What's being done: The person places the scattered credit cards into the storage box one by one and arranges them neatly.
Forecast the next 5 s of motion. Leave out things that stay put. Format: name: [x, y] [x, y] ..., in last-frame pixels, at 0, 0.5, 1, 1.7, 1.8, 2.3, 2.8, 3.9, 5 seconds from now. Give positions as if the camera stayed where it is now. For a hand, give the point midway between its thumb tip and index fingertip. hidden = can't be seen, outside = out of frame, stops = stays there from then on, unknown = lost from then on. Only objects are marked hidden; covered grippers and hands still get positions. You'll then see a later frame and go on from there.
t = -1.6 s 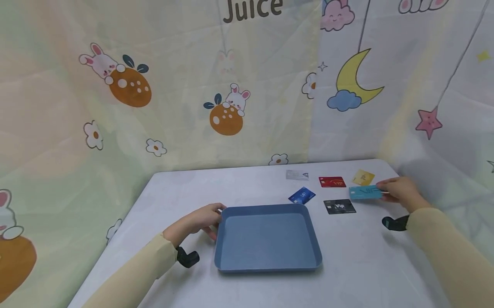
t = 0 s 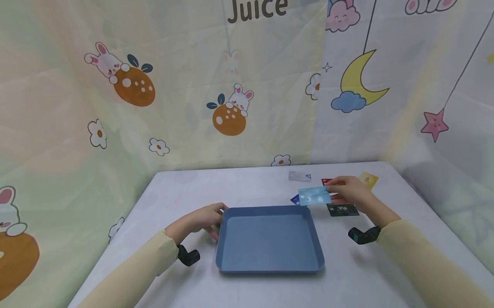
light blue VIP card: [315, 196] [298, 203] [283, 213] [263, 232] [260, 235] [251, 247] [246, 257] [239, 259] [239, 260]
right hand: [329, 188] [313, 195] [297, 205] [277, 223] [274, 225] [263, 237] [258, 245] [255, 248] [261, 237]

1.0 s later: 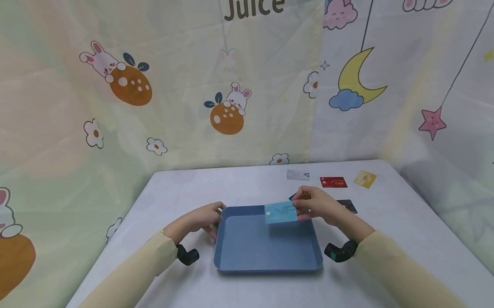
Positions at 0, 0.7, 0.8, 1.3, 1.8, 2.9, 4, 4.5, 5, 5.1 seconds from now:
light blue VIP card: [281, 212] [261, 231] [258, 234] [249, 246] [244, 256] [237, 258] stops
right hand: [295, 204] [275, 222] [272, 225] [261, 236] [256, 244] [253, 247] [259, 236] [265, 230] [270, 224] [271, 222]

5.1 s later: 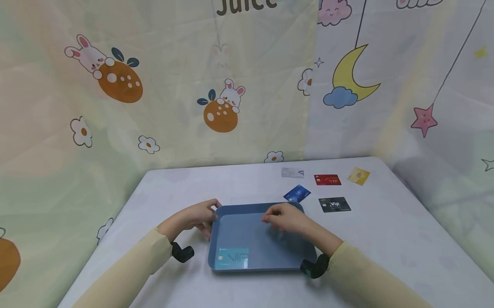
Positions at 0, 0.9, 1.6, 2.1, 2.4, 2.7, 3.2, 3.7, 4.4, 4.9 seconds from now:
right hand: [266, 221] [279, 209] [292, 201] [304, 197] [313, 195] [319, 194] [329, 194] [338, 197] [341, 205] [339, 206]

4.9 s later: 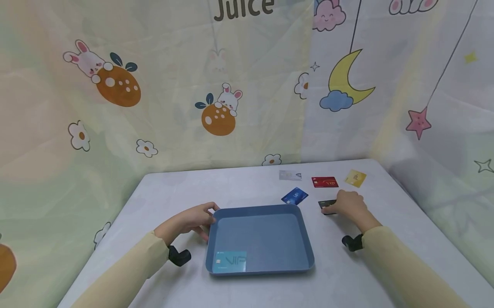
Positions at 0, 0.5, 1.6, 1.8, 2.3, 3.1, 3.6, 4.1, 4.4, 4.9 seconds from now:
black VIP card: [331, 206] [331, 204] [323, 202] [322, 201] [316, 197] [301, 197] [292, 202] [286, 206] [280, 209] [276, 210]
right hand: [336, 208] [340, 206] [340, 199] [340, 198] [334, 195] [316, 195] [307, 200] [301, 203] [296, 205] [291, 207]

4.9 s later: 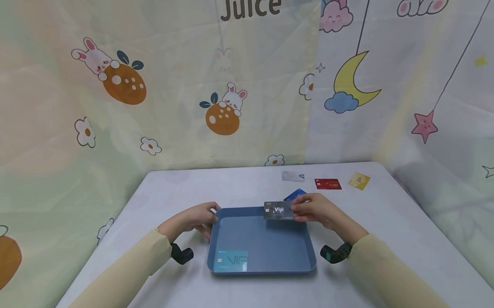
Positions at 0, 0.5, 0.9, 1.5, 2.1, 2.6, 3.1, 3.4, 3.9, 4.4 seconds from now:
black VIP card: [279, 210] [272, 218] [267, 222] [258, 230] [254, 233] [248, 235] [244, 237] [240, 238] [235, 239] [232, 240]
right hand: [294, 208] [286, 214] [280, 217] [271, 225] [267, 227] [262, 229] [257, 229] [255, 227] [250, 229] [250, 229]

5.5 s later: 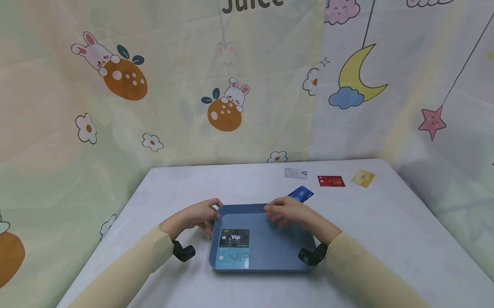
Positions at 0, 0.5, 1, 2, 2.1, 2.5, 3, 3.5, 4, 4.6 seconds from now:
dark blue VIP card: [301, 193] [301, 193] [301, 193] [296, 193] [296, 193] [300, 196] [305, 196] [305, 194] [303, 191] [288, 191]
right hand: [267, 211] [284, 195] [296, 190] [301, 195] [301, 194] [308, 195] [317, 189] [318, 191] [318, 187] [306, 189]

